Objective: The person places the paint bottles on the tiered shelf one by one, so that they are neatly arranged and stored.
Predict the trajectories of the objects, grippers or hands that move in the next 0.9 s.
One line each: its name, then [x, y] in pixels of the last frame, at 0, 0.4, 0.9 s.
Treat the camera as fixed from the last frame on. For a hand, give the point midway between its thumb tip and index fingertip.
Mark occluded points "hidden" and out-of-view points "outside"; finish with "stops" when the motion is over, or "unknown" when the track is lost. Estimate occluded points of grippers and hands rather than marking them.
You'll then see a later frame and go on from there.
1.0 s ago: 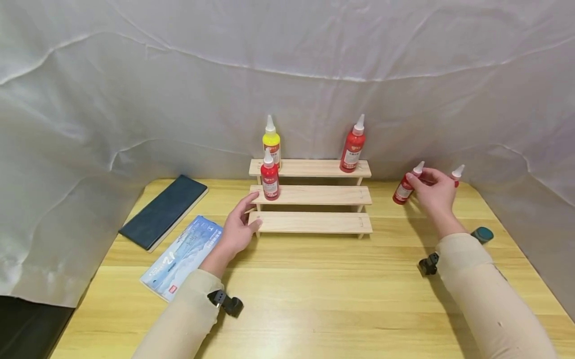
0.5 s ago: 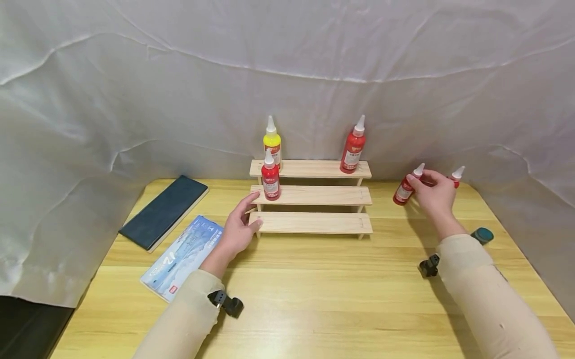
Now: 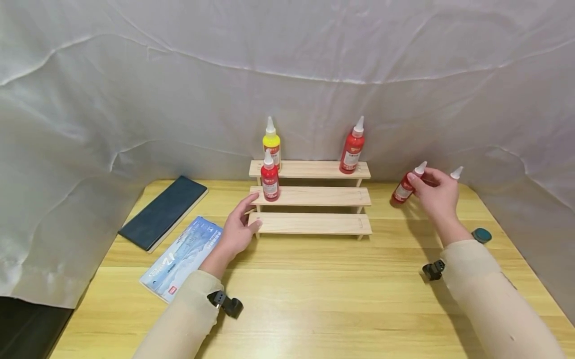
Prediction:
red paint bottle: [407, 186] [405, 181] [395, 176]
right hand: [414, 172] [414, 167] [403, 162]

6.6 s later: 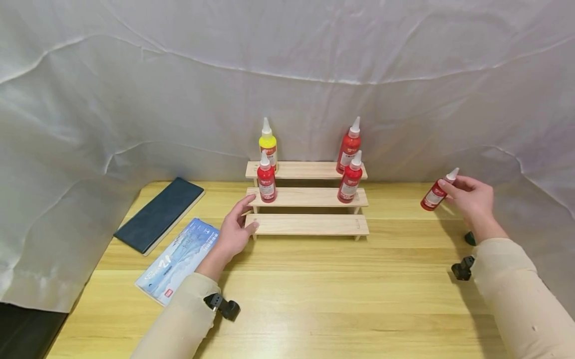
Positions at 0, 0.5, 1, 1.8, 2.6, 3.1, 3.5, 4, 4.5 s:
red paint bottle: [438, 192] [437, 194] [433, 193] [425, 198] [395, 210] [364, 210] [337, 206] [318, 209] [311, 213]
right hand: [442, 180] [444, 179] [443, 178] [435, 184] [408, 194] [377, 193] [349, 190] [326, 192] [315, 199]

